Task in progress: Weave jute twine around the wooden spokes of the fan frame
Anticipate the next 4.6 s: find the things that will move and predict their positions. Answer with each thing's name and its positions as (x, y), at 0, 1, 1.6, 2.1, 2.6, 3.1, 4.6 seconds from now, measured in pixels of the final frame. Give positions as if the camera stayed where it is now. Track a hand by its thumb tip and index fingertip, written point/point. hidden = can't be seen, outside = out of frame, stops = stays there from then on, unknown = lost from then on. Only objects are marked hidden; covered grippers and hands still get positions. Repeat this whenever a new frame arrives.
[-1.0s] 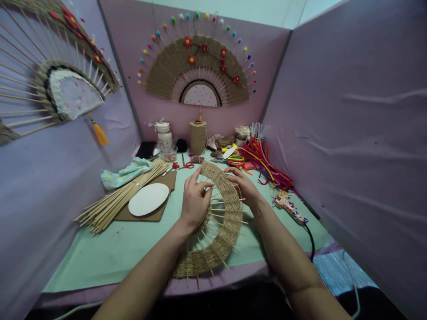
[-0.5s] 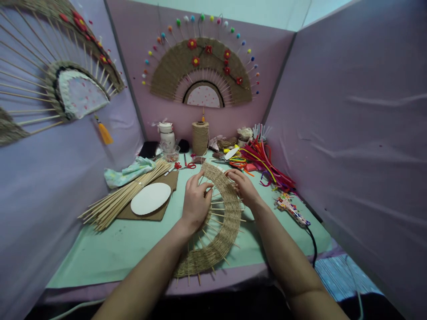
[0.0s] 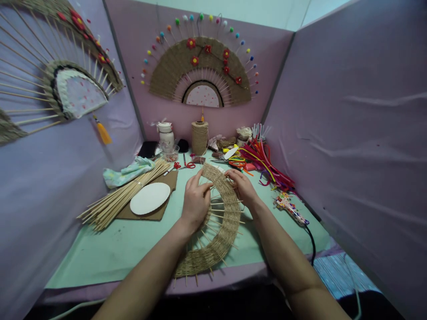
woven fan frame with wooden spokes: (213, 223) (214, 225) (195, 231) (196, 233) (194, 234) (194, 236) (208, 243)
strand of jute twine: (225, 174) (228, 174) (233, 182) (231, 179) (230, 179) (232, 179) (232, 184)
left hand: (207, 188)/(214, 184) (208, 194)/(214, 186) (203, 194)/(211, 188) (204, 196)/(211, 189) (204, 198)/(211, 192) (205, 200)/(212, 194) (212, 208)/(215, 200)
right hand: (228, 172)/(227, 175) (230, 169)/(224, 176) (235, 186)/(233, 182) (230, 180)/(232, 182) (230, 180)/(231, 182) (231, 179)/(233, 182) (232, 185)/(233, 186)

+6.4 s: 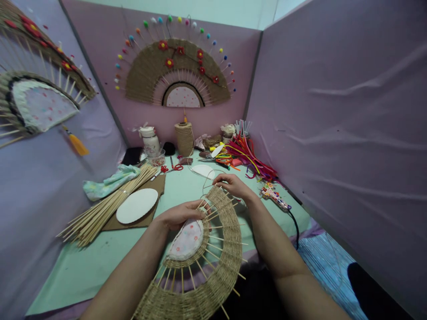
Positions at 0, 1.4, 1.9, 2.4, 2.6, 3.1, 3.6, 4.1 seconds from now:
woven fan frame with wooden spokes: (201, 254) (223, 241) (223, 244) (221, 243) stops
left hand: (205, 219)/(212, 211) (213, 208)/(214, 201) (202, 179)/(203, 182) (203, 182)/(203, 183) (203, 182)/(202, 185) (202, 182)/(200, 188) (201, 183)/(203, 183) (207, 186)/(206, 185)

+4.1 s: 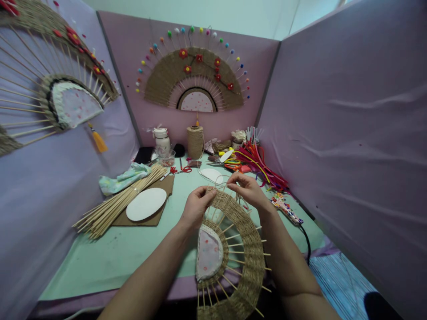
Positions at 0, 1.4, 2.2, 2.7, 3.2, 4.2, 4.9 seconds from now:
woven fan frame with wooden spokes: (228, 252) (223, 253) (221, 253) (221, 253) (219, 255) (203, 257) (202, 255)
strand of jute twine: (226, 184) (226, 194) (225, 194) (226, 194) (227, 202) (236, 211) (218, 207)
left hand: (217, 191)/(216, 190) (218, 195)/(215, 196) (216, 198)/(218, 192) (215, 197)/(216, 193) (208, 201)/(217, 194) (178, 202)/(187, 195) (178, 200)/(189, 194)
right hand: (229, 185)/(229, 186) (224, 200)/(223, 202) (228, 195)/(227, 197) (228, 194)/(229, 196) (228, 207)/(227, 209) (230, 191)/(223, 181) (221, 212)/(215, 213)

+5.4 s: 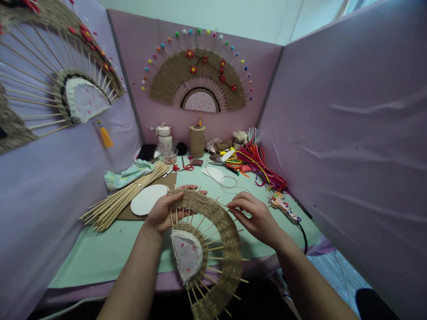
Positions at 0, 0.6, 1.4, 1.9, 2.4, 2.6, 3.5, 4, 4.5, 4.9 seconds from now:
woven fan frame with wooden spokes: (206, 246) (207, 248) (205, 247) (204, 191) (212, 204) (212, 204) (215, 209) stops
strand of jute twine: (228, 205) (240, 211) (235, 210) (245, 212) (212, 176) (211, 177) (224, 178) (228, 181) (227, 189) (227, 189)
left hand: (184, 193)/(195, 188) (183, 192)/(194, 188) (180, 189)/(188, 183) (174, 163)/(173, 159) (197, 173)/(197, 163) (202, 174)/(204, 167) (203, 179)/(203, 183) (202, 180)/(203, 184) (204, 179)/(203, 174) (223, 188)/(229, 184)
right hand: (233, 210)/(227, 209) (246, 214)/(240, 212) (230, 218)/(227, 215) (220, 168)/(221, 171) (215, 177)/(214, 181) (213, 179)/(213, 183) (227, 180)/(226, 182) (229, 183)/(228, 187) (229, 191)/(230, 193) (231, 191)/(231, 190)

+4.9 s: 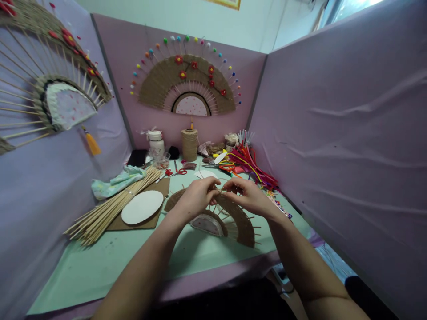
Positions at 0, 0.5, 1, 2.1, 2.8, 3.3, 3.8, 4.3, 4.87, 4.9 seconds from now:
woven fan frame with wooden spokes: (211, 214) (209, 211) (209, 211) (212, 200) (212, 200) (212, 200) (219, 202) (214, 198) (212, 204) (212, 204)
strand of jute twine: (222, 191) (232, 188) (237, 193) (232, 189) (242, 187) (244, 194) (256, 191) (260, 187) (265, 191) (266, 191)
left hand: (217, 191)/(223, 186) (217, 189)/(221, 191) (217, 189)/(220, 190) (222, 183)/(229, 175) (223, 182)/(223, 184) (224, 181)/(222, 184) (223, 177)/(220, 180) (214, 169)/(210, 173) (211, 172)/(207, 176) (211, 172)/(207, 176)
right hand: (225, 193)/(225, 192) (239, 190)/(233, 190) (244, 194)/(238, 196) (233, 191)/(231, 193) (245, 188)/(241, 187) (247, 196)/(242, 197) (260, 190)/(250, 195) (264, 184)/(257, 185) (269, 186)/(262, 187) (269, 187)/(262, 188)

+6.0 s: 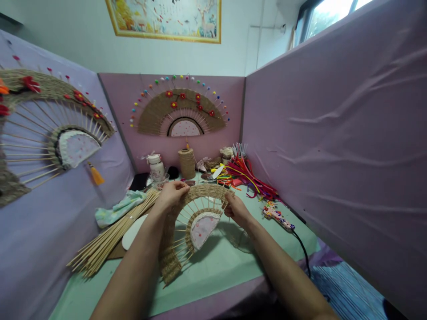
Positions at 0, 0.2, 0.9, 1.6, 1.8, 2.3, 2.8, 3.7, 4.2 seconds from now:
woven fan frame with wooden spokes: (195, 216) (199, 207) (189, 185) (179, 189) (175, 191) (165, 187) (156, 186) (163, 188) (161, 191)
strand of jute twine: (234, 227) (234, 227) (223, 208) (225, 208) (221, 203) (212, 201) (209, 203) (208, 202) (206, 204)
left hand: (192, 187)/(189, 190) (194, 180)/(192, 179) (216, 193)/(217, 188) (208, 196)/(210, 190) (207, 196)/(214, 190) (198, 196)/(202, 191) (197, 195)/(198, 190) stops
right hand: (224, 191)/(227, 201) (226, 186)/(230, 198) (228, 181)/(220, 186) (215, 194)/(210, 191) (210, 198)/(204, 196) (207, 205)/(201, 202) (210, 200)/(210, 204) (209, 201)/(207, 203) (205, 205)/(204, 209)

